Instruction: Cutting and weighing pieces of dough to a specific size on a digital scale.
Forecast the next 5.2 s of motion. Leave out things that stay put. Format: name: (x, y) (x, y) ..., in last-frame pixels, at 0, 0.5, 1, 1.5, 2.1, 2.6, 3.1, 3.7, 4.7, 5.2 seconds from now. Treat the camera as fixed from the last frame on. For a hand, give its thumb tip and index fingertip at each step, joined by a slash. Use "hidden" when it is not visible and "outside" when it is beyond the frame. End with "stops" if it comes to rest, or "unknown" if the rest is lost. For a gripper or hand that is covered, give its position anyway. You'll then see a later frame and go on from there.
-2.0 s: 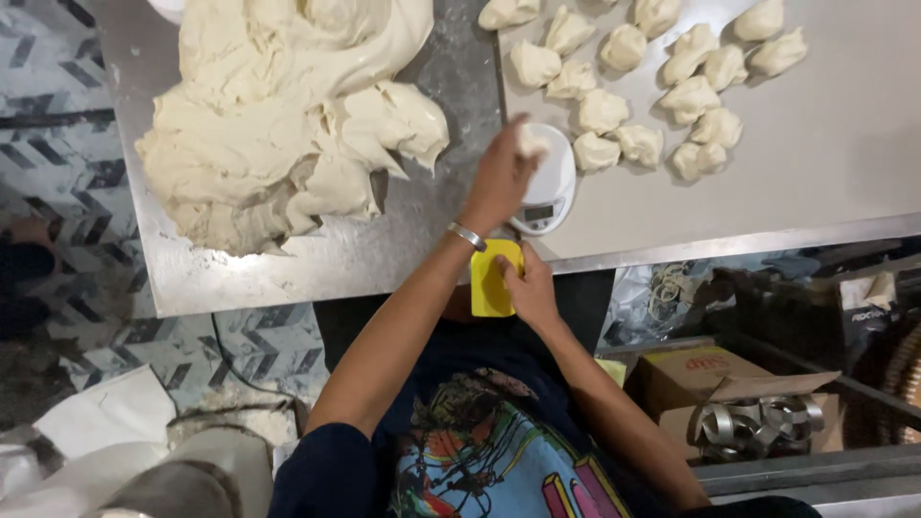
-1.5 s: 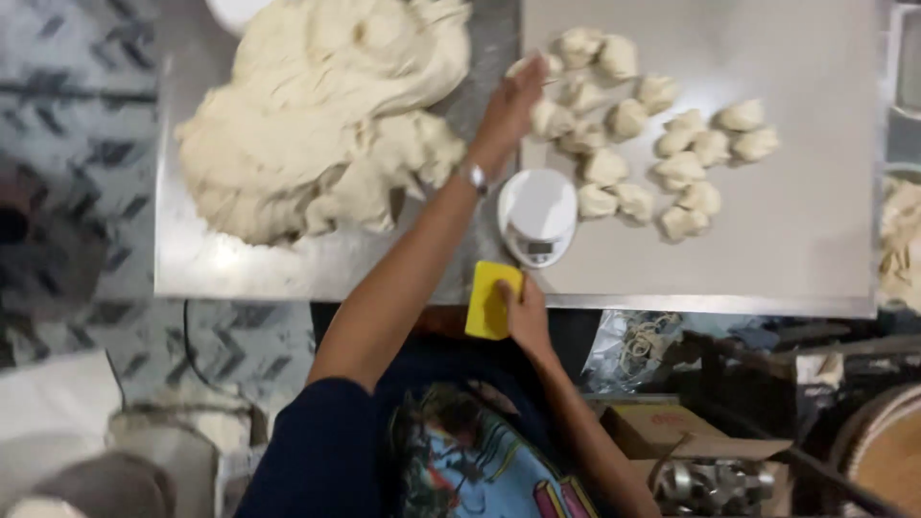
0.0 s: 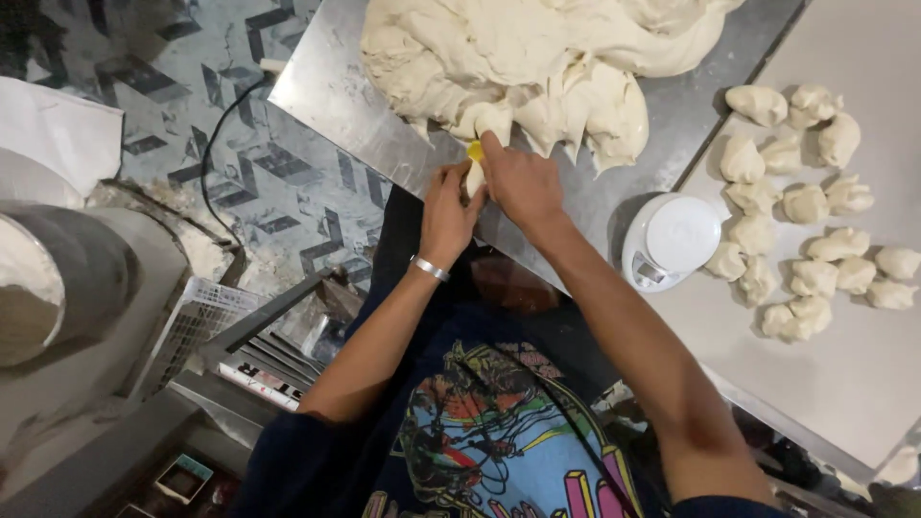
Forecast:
yellow plastic dough scraper: (475, 151) (538, 269) (552, 284) (560, 280) (533, 195) (489, 197) (544, 246) (559, 258) (562, 249) (570, 241)
dough ball: (473, 177) (524, 224) (696, 228) (696, 228) (696, 228) (696, 228) (696, 228) (696, 228) (713, 231) (843, 223)
left hand: (482, 186)/(468, 162) (541, 234)/(535, 203) (628, 213)/(631, 184) (519, 161)/(494, 138) (478, 170)/(475, 163) (478, 179)/(457, 147) (707, 284)/(749, 240) (512, 180)/(515, 174) (726, 266)/(767, 239) (886, 253)/(876, 185)
right hand: (483, 163)/(496, 151) (549, 252)/(551, 254) (575, 272)/(577, 266) (578, 267)/(577, 266) (538, 190)/(554, 178) (486, 188)/(503, 165) (544, 252)/(557, 240) (579, 245)/(570, 233) (583, 265)/(581, 246) (551, 266)/(556, 252)

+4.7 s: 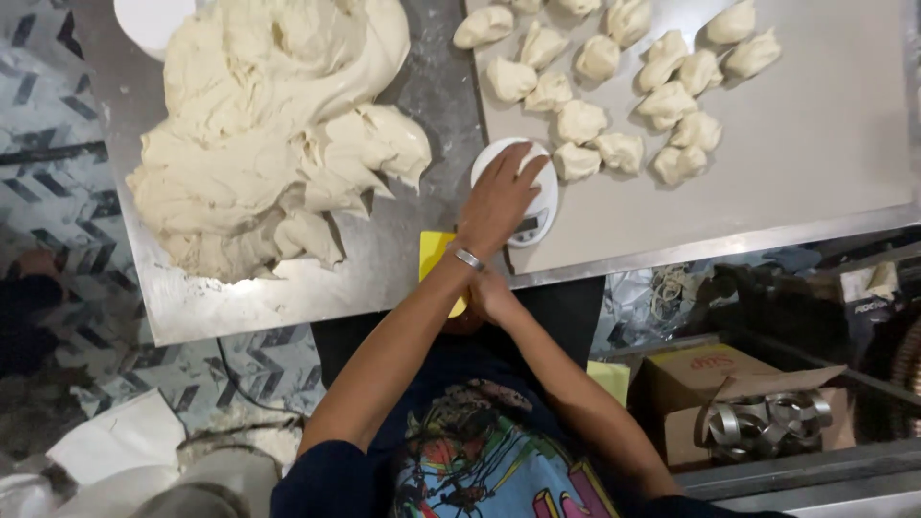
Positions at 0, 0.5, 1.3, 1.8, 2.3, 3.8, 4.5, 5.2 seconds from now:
yellow plastic dough scraper: (437, 268) (438, 256) (327, 256) (258, 294) (391, 310) (421, 303) (426, 284) (360, 256)
dough ball: (524, 163) (607, 75) (626, 88) stops
dough ball: hidden hidden (307, 264) (306, 298) (350, 313) (511, 186) (529, 140) outside
left hand: (536, 194)/(537, 153) (603, 103)/(564, 49) (306, 278)/(294, 278) (290, 303)/(277, 298) (347, 318)/(324, 301) (303, 285)/(290, 281) (535, 154)/(527, 118) (304, 274)/(313, 264)
right hand: (462, 266)/(452, 251) (438, 289)/(436, 272) (318, 254)/(317, 230) (271, 295)/(268, 276) (378, 297)/(379, 280) (420, 294)/(424, 275) (440, 296)/(439, 288) (354, 248)/(361, 227)

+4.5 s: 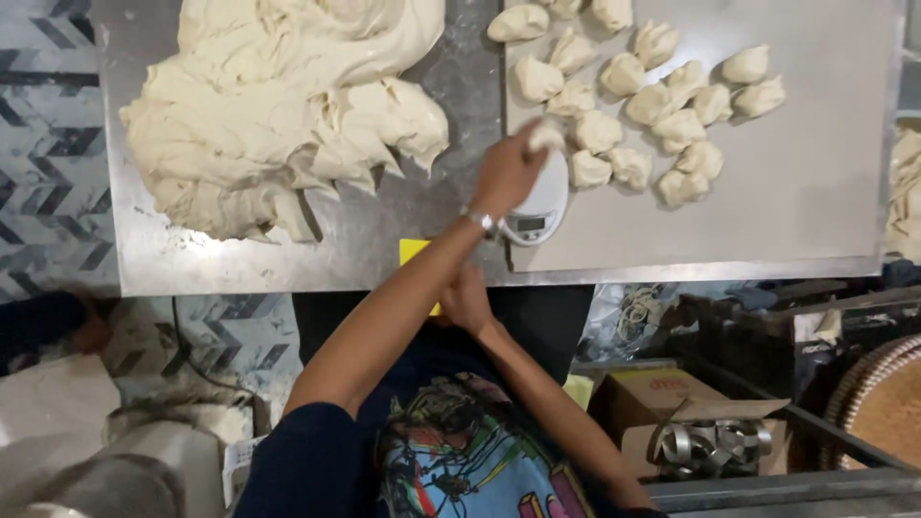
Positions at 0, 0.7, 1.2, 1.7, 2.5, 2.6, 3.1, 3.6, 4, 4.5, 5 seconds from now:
yellow plastic dough scraper: (417, 268) (362, 229) (236, 219) (227, 256) (383, 311) (416, 325) (444, 310) (439, 297) (441, 294) (225, 266) (337, 290)
dough ball: (544, 138) (621, 5) stops
dough ball: hidden hidden (283, 241) (282, 261) (346, 278) (405, 244) (509, 178) stops
small scrap of dough: hidden hidden hidden hidden hidden hidden hidden hidden (253, 247) (252, 273) (266, 282)
left hand: (553, 152)/(548, 116) (297, 240)/(307, 231) (264, 253)/(251, 246) (258, 267)/(250, 263) (345, 297)/(304, 259) (402, 269)/(376, 229) (453, 214)/(427, 172) (268, 221)/(242, 231) (254, 249)/(239, 249) (251, 271)/(245, 269) (267, 279)/(256, 270)
right hand: (431, 282)/(430, 274) (359, 219)/(368, 199) (252, 219)/(241, 206) (242, 259)/(243, 243) (374, 292)/(378, 270) (409, 297)/(411, 268) (447, 285)/(450, 282) (444, 276)/(443, 278) (446, 274)/(443, 274) (237, 266)/(237, 248) (323, 278)/(328, 253)

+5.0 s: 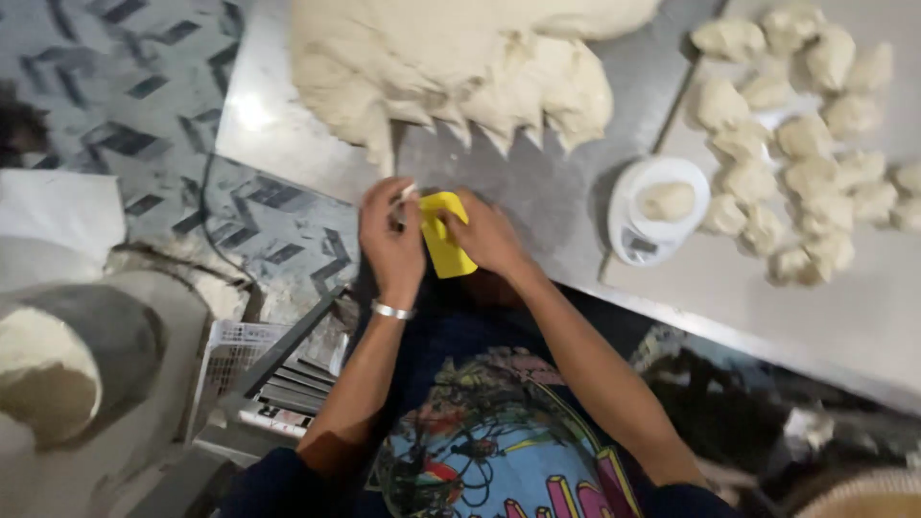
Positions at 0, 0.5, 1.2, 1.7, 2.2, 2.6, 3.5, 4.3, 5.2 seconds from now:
yellow plastic dough scraper: (446, 233) (548, 304) (765, 292) (723, 147) (544, 169) (403, 186) (378, 200) (598, 320) (588, 304)
dough ball: (666, 200) (686, 207) (715, 285) outside stops
dough ball: hidden hidden hidden hidden (395, 157) (383, 153) (372, 197) (660, 196) (660, 196)
left hand: (407, 195)/(400, 182) (673, 230)/(701, 194) (623, 256)/(618, 204) (425, 193)/(425, 181) (368, 170)/(354, 153) (369, 162)/(332, 154) (359, 216)/(327, 185) (679, 247)/(695, 198) (549, 167)/(555, 147)
right hand: (441, 216)/(451, 194) (571, 281)/(567, 268) (792, 281)/(772, 267) (752, 150)/(789, 128) (370, 117)/(366, 103) (390, 167)/(406, 145) (367, 186)/(379, 161) (618, 307)/(617, 294) (603, 291)/(609, 284)

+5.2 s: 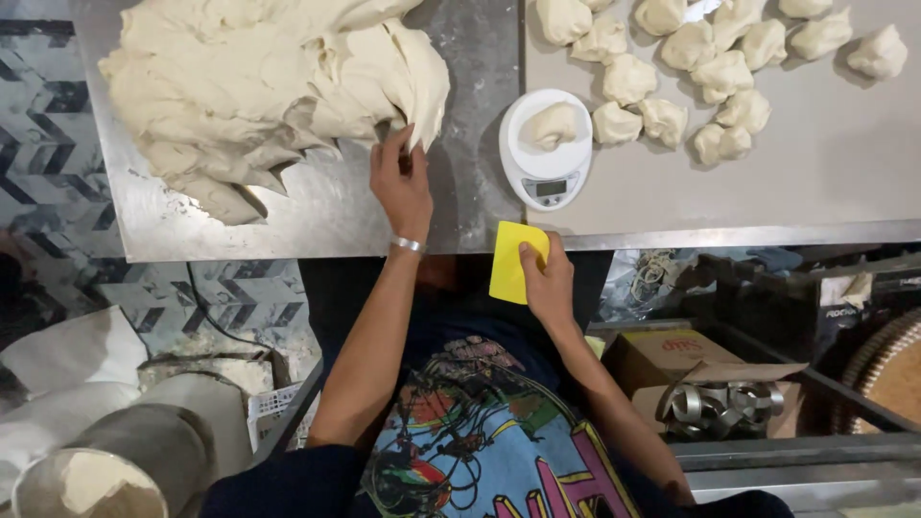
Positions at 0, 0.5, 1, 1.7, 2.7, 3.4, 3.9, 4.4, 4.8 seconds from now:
yellow plastic dough scraper: (517, 262) (388, 125) (447, 224) (470, 241) (469, 261) (481, 276) (480, 133) (395, 98) (432, 175)
dough ball: (550, 125) (550, 125) (550, 125) (550, 125) (559, 117) outside outside stops
dough ball: hidden hidden hidden hidden hidden hidden hidden (402, 124) (401, 162)
small scrap of dough: (414, 141) (397, 146) (429, 158) hidden hidden hidden hidden hidden hidden
left hand: (417, 147)/(411, 126) (399, 149)/(388, 137) (438, 180)/(414, 148) (404, 158)/(405, 146) (567, 139)/(562, 88) outside (472, 163)/(479, 150) (396, 153)/(377, 140) (384, 161)/(374, 152)
right hand: (524, 243)/(532, 233) (408, 129)/(410, 115) (454, 218)/(458, 195) (474, 230)/(483, 223) (475, 234)/(485, 215) (475, 247)/(482, 225) (492, 145)/(496, 128) (400, 114)/(412, 91) (424, 153)/(441, 130)

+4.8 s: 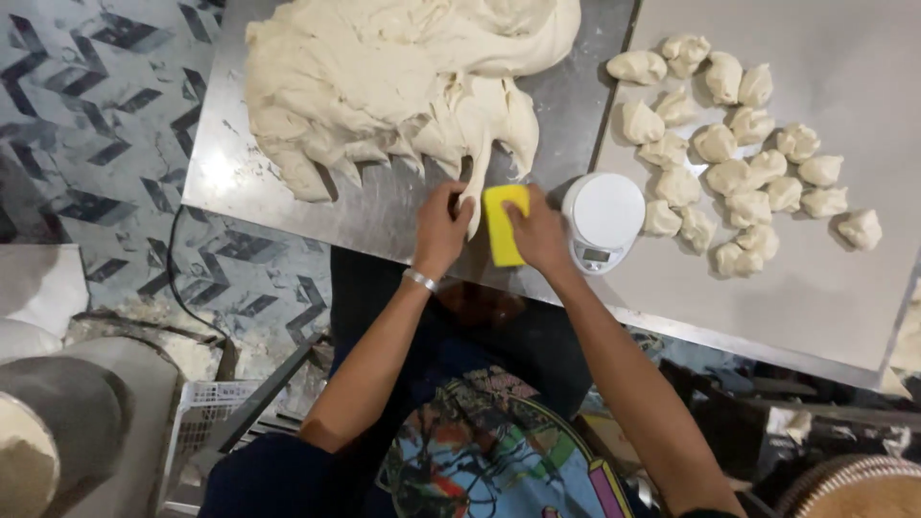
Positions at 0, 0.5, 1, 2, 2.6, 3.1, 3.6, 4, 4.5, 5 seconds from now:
yellow plastic dough scraper: (505, 223) (471, 165) (513, 293) (528, 310) (505, 250) (430, 190) (506, 291) (618, 296) (789, 243) (439, 128)
dough ball: (471, 206) (468, 210) (520, 216) (617, 221) (617, 221) (617, 221) (617, 221) (627, 224) (700, 230) (798, 239)
small scrap of dough: hidden hidden hidden hidden (439, 193) (420, 212) hidden hidden hidden hidden
left hand: (472, 199)/(464, 189) (473, 234)/(459, 195) (526, 235)/(511, 179) (472, 153)/(452, 155) (440, 198)/(435, 197) (421, 219)/(409, 205) (629, 247)/(650, 210) (635, 229)/(633, 217) (511, 241)/(515, 223) (440, 186)/(435, 173)
right hand: (507, 203)/(524, 189) (475, 177)/(489, 167) (519, 272)/(523, 272) (537, 294)/(543, 288) (507, 242)/(522, 230) (439, 206)/(445, 192) (518, 300)/(519, 283) (653, 292)/(638, 269) (816, 234)/(841, 225) (459, 140)/(466, 128)

